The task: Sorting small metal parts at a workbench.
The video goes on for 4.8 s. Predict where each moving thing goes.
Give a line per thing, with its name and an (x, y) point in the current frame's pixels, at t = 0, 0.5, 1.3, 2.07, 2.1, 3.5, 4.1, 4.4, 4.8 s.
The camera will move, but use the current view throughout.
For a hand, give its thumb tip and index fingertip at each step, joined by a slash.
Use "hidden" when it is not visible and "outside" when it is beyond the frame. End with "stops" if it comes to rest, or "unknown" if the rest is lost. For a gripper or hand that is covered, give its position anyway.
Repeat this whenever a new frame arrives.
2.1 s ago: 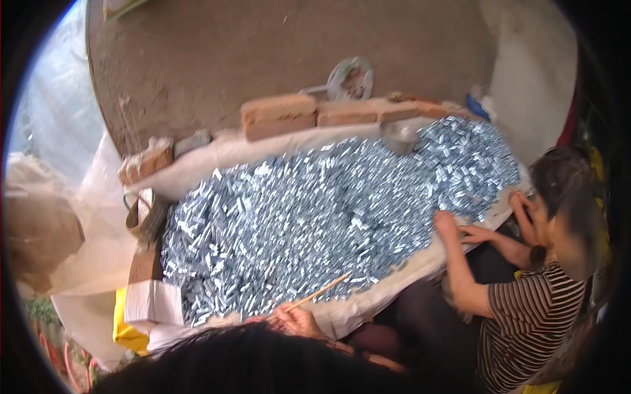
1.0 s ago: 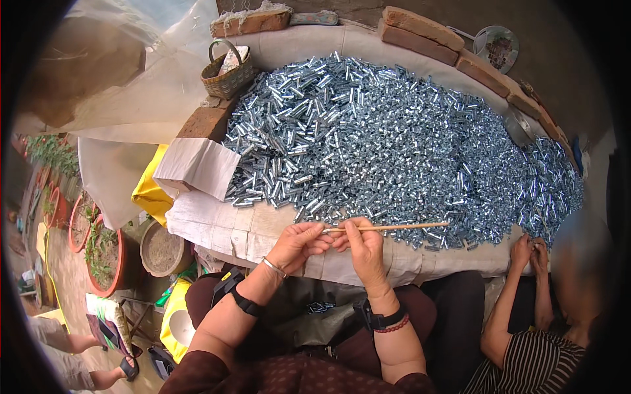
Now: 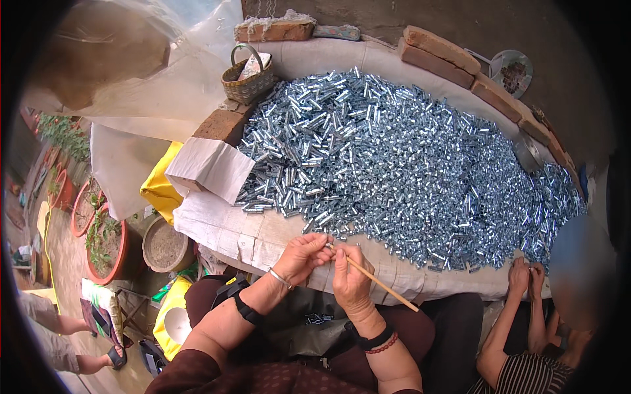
wooden stick: (377, 281) (379, 272) (410, 221) stops
small metal tube: (328, 245) (327, 239) (320, 230) (322, 232) (323, 232) (330, 239) stops
small metal plug: hidden hidden (356, 244) hidden hidden (340, 238) stops
right hand: (339, 250)/(340, 251) (343, 244)/(342, 243) (413, 221)/(409, 239) (354, 242)/(359, 239) (353, 241)/(358, 240) (345, 240)/(344, 239) (342, 243)/(343, 243) stops

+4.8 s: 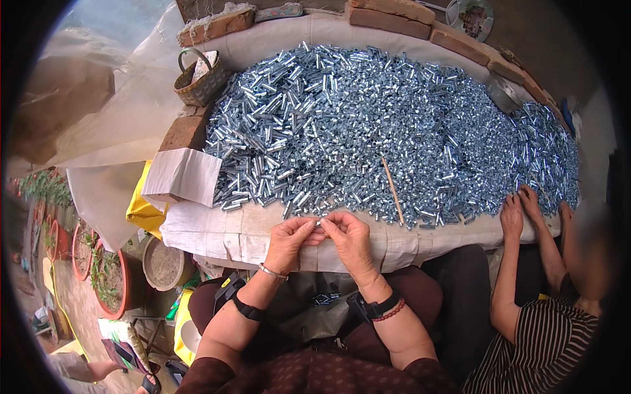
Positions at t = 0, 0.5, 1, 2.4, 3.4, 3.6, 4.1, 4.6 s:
right hand: (324, 222)/(324, 221) (330, 222)/(329, 221) (329, 220)/(327, 219) (329, 225)/(329, 224) (328, 224)/(327, 223) (328, 223)/(327, 223) (328, 224)/(329, 224) (340, 212)/(346, 208)

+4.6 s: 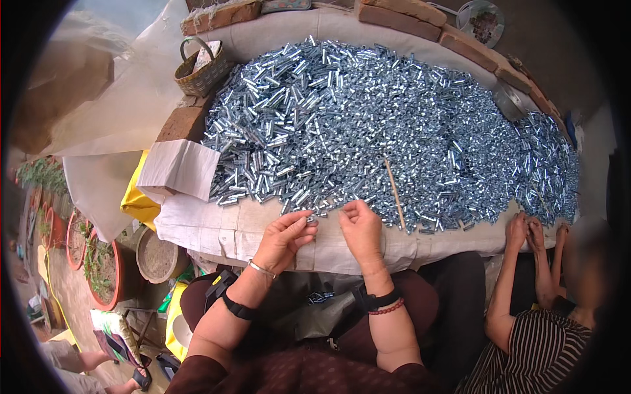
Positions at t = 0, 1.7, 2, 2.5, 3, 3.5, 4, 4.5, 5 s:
wooden stick: (395, 194) (376, 203) (376, 197) (375, 234) (380, 220) (369, 185) (399, 171) (404, 166) (376, 181)
small metal tube: (311, 219) (307, 226) (313, 229) (309, 225) (311, 229) (321, 237) (292, 214) (293, 198) (270, 139)
left hand: (301, 220)/(309, 212) (297, 220)/(310, 223) (303, 225)/(313, 225) (299, 220)/(311, 220) (301, 223)/(311, 224) (316, 233)/(320, 236) (281, 208)/(293, 210) (286, 196)/(295, 197) (260, 135)/(267, 139)
right hand: (338, 212)/(345, 208) (330, 215)/(329, 211) (326, 216)/(325, 216) (320, 223)/(319, 223) (325, 224)/(324, 227) (332, 215)/(331, 221) (300, 326)/(311, 318) (259, 312)/(253, 282) (249, 300)/(242, 256)

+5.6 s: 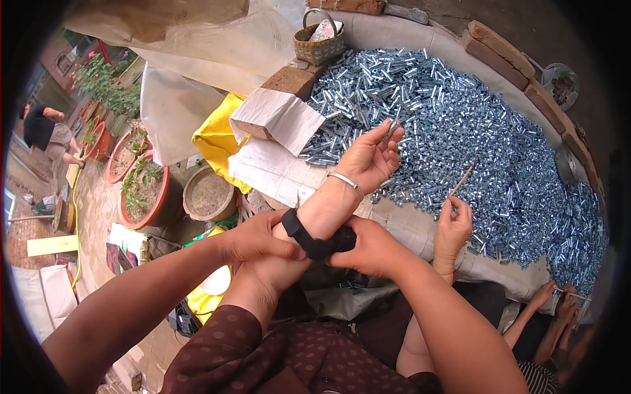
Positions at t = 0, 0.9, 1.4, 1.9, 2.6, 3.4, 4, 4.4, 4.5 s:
small metal tube: (393, 128) (390, 136) (381, 147) (364, 147) (355, 149) (348, 172) (327, 147) (337, 151) (340, 156)
left hand: (386, 122)/(392, 125) (348, 150)/(357, 153) (371, 142)/(378, 144) (359, 148)/(366, 149) (347, 146)/(354, 148) (284, 250)/(288, 252) (326, 146)/(332, 146) (328, 150)/(338, 147) (332, 152)/(341, 151)
right hand: (335, 254)/(333, 226) (331, 242)/(342, 244) (301, 268)/(323, 260) (288, 300)/(315, 283) (293, 280)/(326, 259) (301, 290)/(325, 278) (483, 204)/(468, 195) (511, 227)/(505, 214) (514, 228)/(509, 215)

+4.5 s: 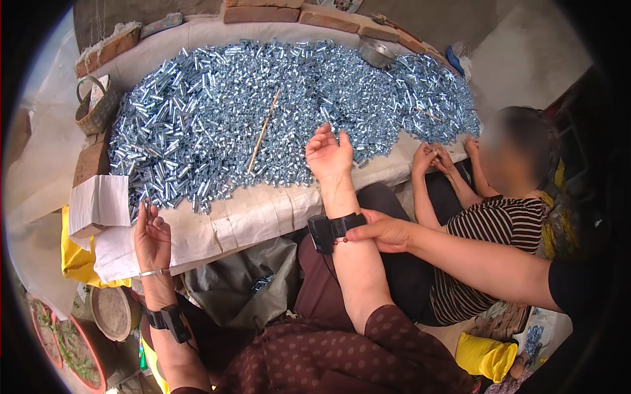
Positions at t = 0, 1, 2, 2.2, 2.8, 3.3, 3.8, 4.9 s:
small metal tube: (147, 206) (170, 205) (178, 207) (179, 207) (179, 208) (183, 208) (187, 210) (190, 210)
left hand: (139, 209)/(145, 201) (162, 206)/(167, 204) (170, 206)/(175, 204) (171, 207)/(176, 204) (172, 208)/(178, 206) (176, 208)/(182, 206) (180, 209)/(186, 206) (183, 209)/(189, 206)
right hand: (342, 131)/(327, 125) (387, 209)/(358, 206) (377, 249)/(363, 236) (381, 251)/(367, 233) (384, 245)/(357, 242) (394, 234)/(364, 231) (378, 264)/(354, 252) (378, 263)/(361, 258)

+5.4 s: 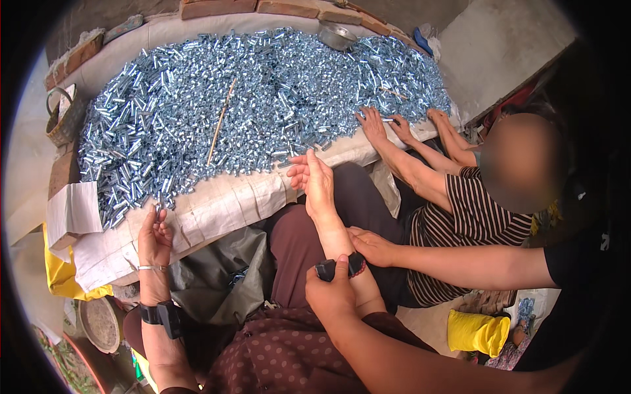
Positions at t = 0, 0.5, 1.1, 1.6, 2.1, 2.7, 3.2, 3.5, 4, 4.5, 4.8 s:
small metal tube: (158, 209) (160, 208) (161, 207) (160, 209) (165, 204) (158, 198) (169, 205) (170, 201) (180, 197) (189, 200) (189, 203)
left hand: (151, 209)/(157, 207) (154, 209)/(160, 206) (154, 208)/(160, 204) (154, 208)/(160, 206) (158, 204)/(164, 201) (152, 199)/(157, 199) (161, 205)/(166, 204) (163, 202)/(168, 202) (173, 198)/(181, 195) (181, 199)/(187, 196) (180, 199)/(187, 200)
right hand: (315, 150)/(296, 160) (353, 253)/(337, 247) (358, 247)/(339, 242) (366, 252)/(337, 240) (314, 128)/(293, 139) (282, 137)/(271, 142) (225, 161)/(223, 164) (217, 180)/(218, 178) (208, 181)/(210, 177) (195, 190)/(196, 191) (195, 196)/(195, 197)

